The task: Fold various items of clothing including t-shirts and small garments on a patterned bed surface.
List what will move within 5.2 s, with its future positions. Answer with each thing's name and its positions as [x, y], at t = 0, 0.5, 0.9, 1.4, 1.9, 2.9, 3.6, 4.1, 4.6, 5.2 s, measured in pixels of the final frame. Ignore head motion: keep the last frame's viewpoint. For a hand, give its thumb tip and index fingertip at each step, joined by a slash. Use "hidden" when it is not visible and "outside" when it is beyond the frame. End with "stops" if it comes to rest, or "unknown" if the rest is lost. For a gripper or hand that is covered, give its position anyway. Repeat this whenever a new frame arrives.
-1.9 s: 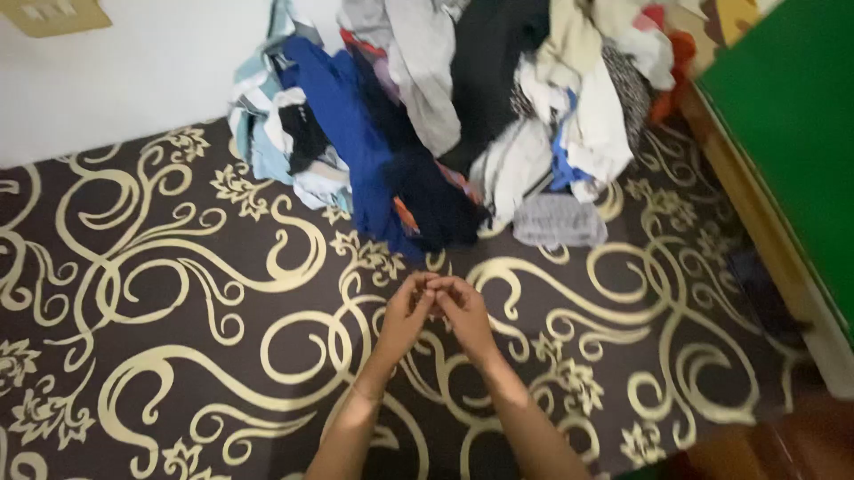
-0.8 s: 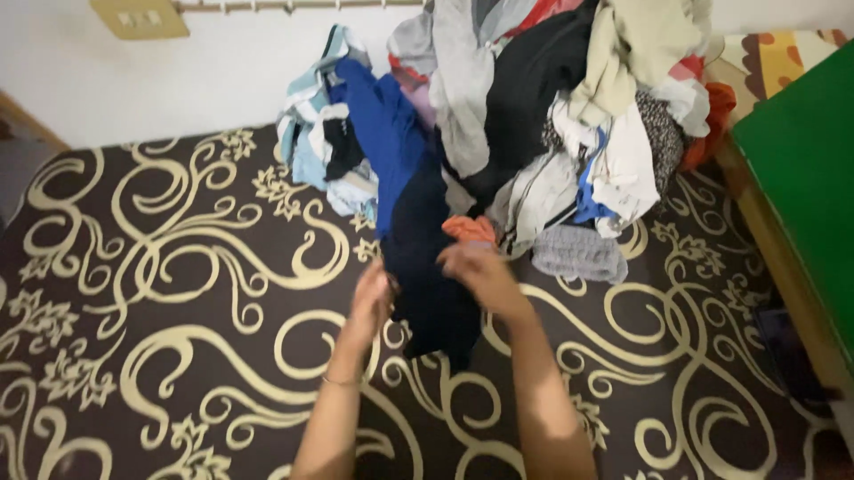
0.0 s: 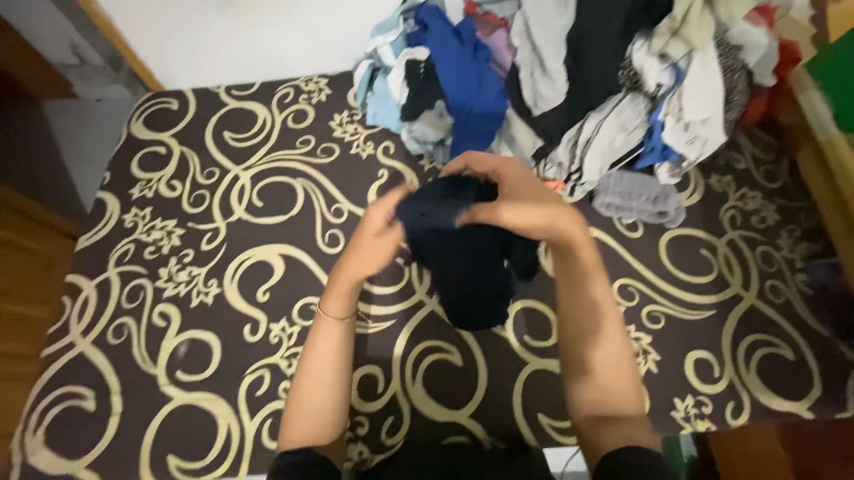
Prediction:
navy Italia t-shirt: [464, 247] [386, 189] [394, 284] [395, 281] [389, 289] [396, 331] [375, 257] [373, 260] [378, 247] [334, 157]
left hand: [422, 234]/[433, 211] [275, 204]/[280, 173] [324, 313]/[334, 310] [356, 257]/[350, 254] [324, 285]/[313, 253] [345, 291]/[340, 286] [326, 240]/[308, 240] [313, 245]/[289, 226] [399, 177]/[403, 196] [264, 192]/[230, 162]
right hand: [453, 209]/[445, 183] [514, 206]/[492, 173] [462, 319]/[463, 306] [445, 245]/[459, 240] [464, 266]/[456, 249] [454, 274]/[465, 255] [440, 200]/[447, 186] [429, 231]/[452, 227] [396, 188]/[386, 171] [470, 152]/[450, 130]

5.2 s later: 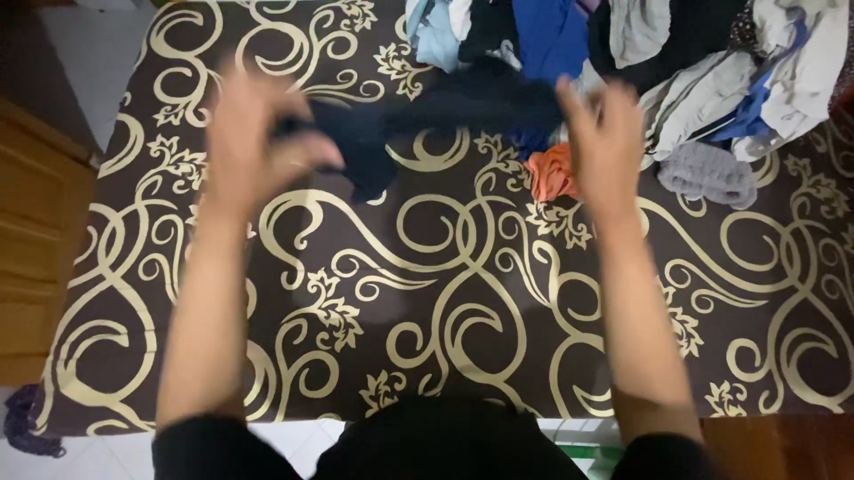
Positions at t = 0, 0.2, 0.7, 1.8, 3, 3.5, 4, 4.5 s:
navy Italia t-shirt: [420, 117] [415, 198] [398, 196] [419, 183] [422, 228] [422, 205] [419, 207] [425, 221]
left hand: [340, 154]/[304, 115] [348, 279]/[363, 252] [313, 138]/[305, 110] [318, 270]/[328, 258] [355, 164]/[367, 145] [343, 141]/[335, 101] [388, 287]/[387, 265] [333, 316]/[342, 299]
right hand: [570, 122]/[555, 94] [525, 242]/[511, 222] [476, 173]/[477, 181] [516, 251]/[517, 240] [497, 152]/[500, 147] [527, 121]/[533, 117] [445, 288]/[440, 268] [533, 299]/[520, 281]

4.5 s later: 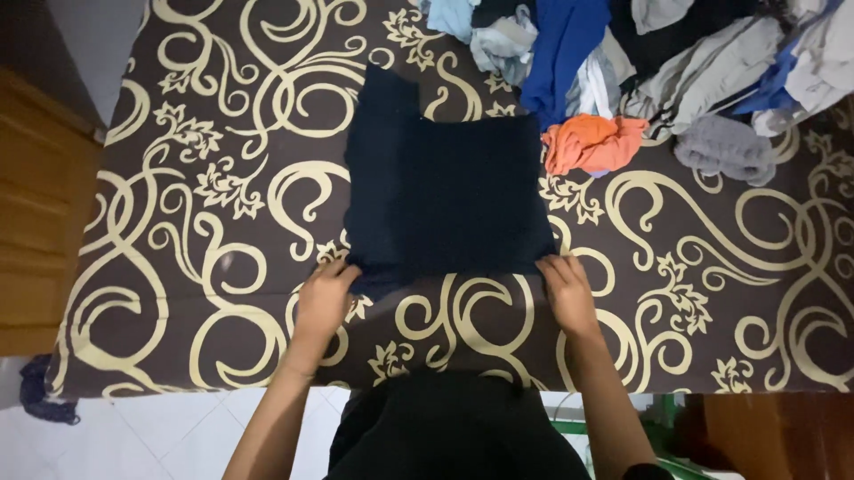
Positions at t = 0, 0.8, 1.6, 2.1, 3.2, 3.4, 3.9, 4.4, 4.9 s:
navy Italia t-shirt: [443, 195] [444, 202] [444, 182] [442, 172] [445, 193] [449, 188] [449, 185] stops
left hand: [346, 289]/[355, 272] [355, 224]/[347, 223] [345, 229]/[357, 221] [360, 216]/[354, 188] [408, 239]/[410, 233] [398, 225]/[396, 218] [401, 194]/[395, 175] [413, 138]/[413, 125] [385, 106]/[371, 100]
right hand: [551, 279]/[539, 259] [554, 284]/[546, 266] [554, 229]/[550, 221] [537, 194]/[547, 172] [482, 233]/[492, 227] [512, 212]/[523, 217] [417, 168]/[425, 171] [494, 138]/[495, 129] [530, 147]/[529, 124]

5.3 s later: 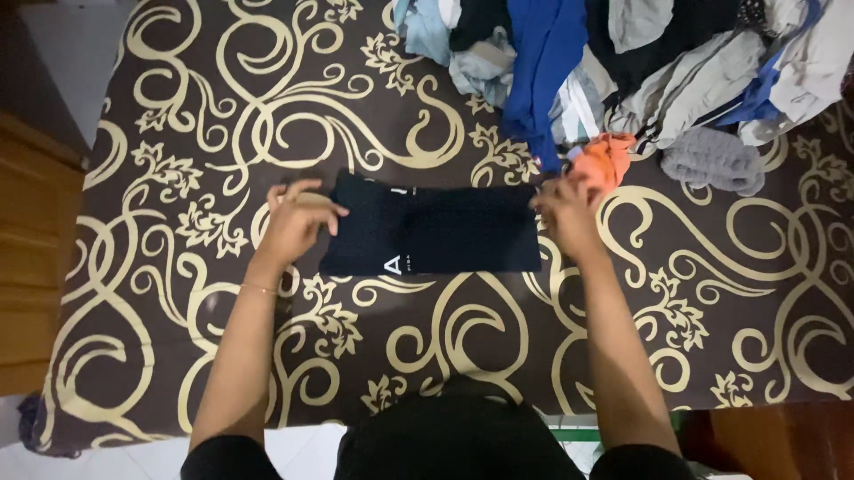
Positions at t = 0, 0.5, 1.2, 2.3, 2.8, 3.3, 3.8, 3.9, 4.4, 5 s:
navy Italia t-shirt: [434, 229] [427, 233] [427, 232] [378, 238] [370, 247] [280, 218] [233, 187] [233, 183] [233, 194] [233, 194]
left hand: [320, 212]/[329, 223] [350, 189]/[341, 182] [444, 244]/[434, 203] [346, 227]/[324, 202] [301, 245]/[332, 251] [244, 221]/[246, 217] [203, 207]/[168, 188] [208, 206]/[183, 186] [254, 200]/[225, 178] [316, 192]/[296, 160]
right hand: [543, 209]/[535, 200] [519, 187]/[527, 185] [506, 206]/[531, 195] [406, 228]/[429, 235] [350, 305]/[346, 296] [312, 208]/[316, 172] [261, 210]/[254, 161] [263, 213]/[252, 157] [257, 203]/[238, 173] [373, 196]/[370, 177]

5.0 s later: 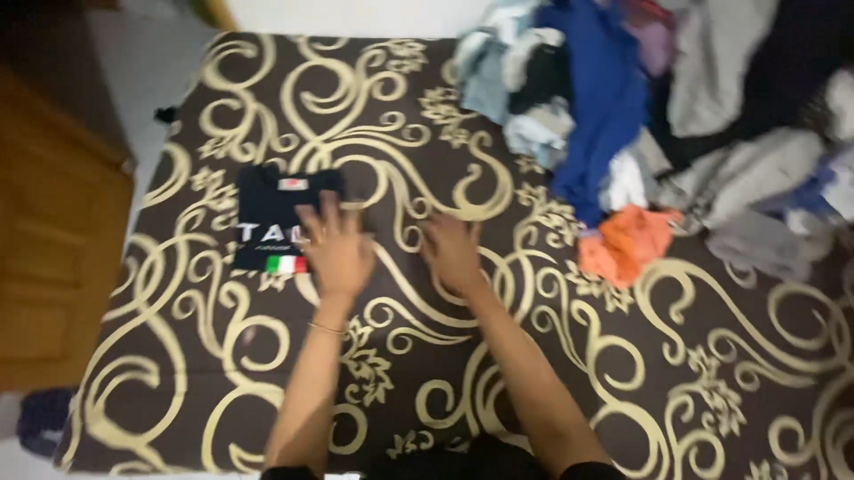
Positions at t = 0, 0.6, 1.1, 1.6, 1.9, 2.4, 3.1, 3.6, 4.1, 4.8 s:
blue car-print t-shirt: [600, 100] [596, 100] [546, 139] [510, 148] [497, 159] [498, 247] [525, 288] [536, 310] [564, 238] [498, 280]
left hand: [371, 237]/[356, 204] [500, 235]/[502, 217] [526, 230]/[519, 209] [443, 175]/[427, 124] [407, 139]/[409, 125] [431, 301]/[426, 269] [469, 323]/[469, 316] [485, 343]/[480, 324] [419, 374]/[436, 389] [418, 336]/[394, 315]
right hand: [423, 244]/[422, 225] [578, 182]/[585, 182] [555, 192]/[586, 159] [634, 130]/[640, 96] [617, 160]/[610, 145] [594, 269]/[580, 266] [646, 340]/[647, 328] [654, 316]/[650, 278] [774, 349]/[796, 345] [579, 341]/[605, 327]

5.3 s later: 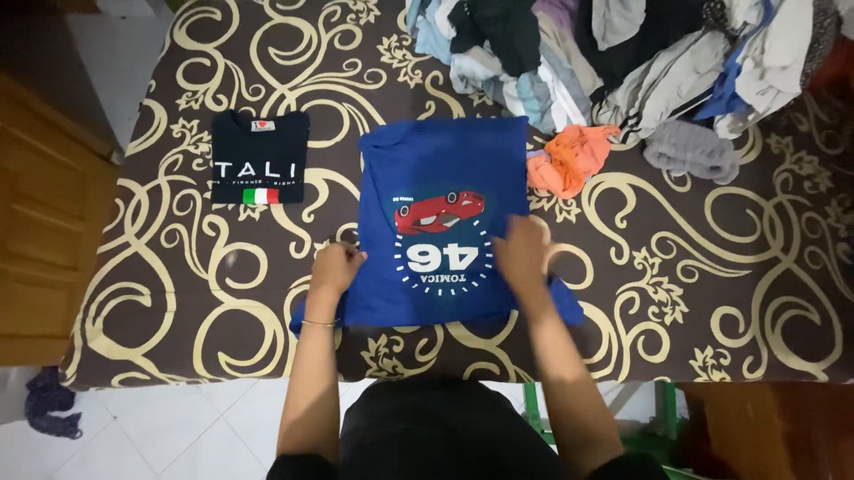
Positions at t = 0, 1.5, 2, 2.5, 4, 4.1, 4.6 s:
blue car-print t-shirt: [440, 224] [400, 130] [415, 95] [414, 204] [420, 214] [421, 211] [431, 201]
small orange garment: [570, 160] [570, 160] [570, 160] [570, 160] [688, 193] stops
left hand: [369, 257]/[355, 256] [263, 81]/[279, 58] [306, 202]/[325, 186] [335, 306]/[346, 278] [335, 152]/[318, 125] [341, 139]/[313, 116] [369, 145]/[360, 114]
right hand: [492, 242]/[513, 224] [565, 61]/[560, 65] [552, 174]/[551, 180] [524, 273]/[532, 276] [541, 148]/[575, 129] [480, 174]/[502, 141] [520, 135]/[535, 125]

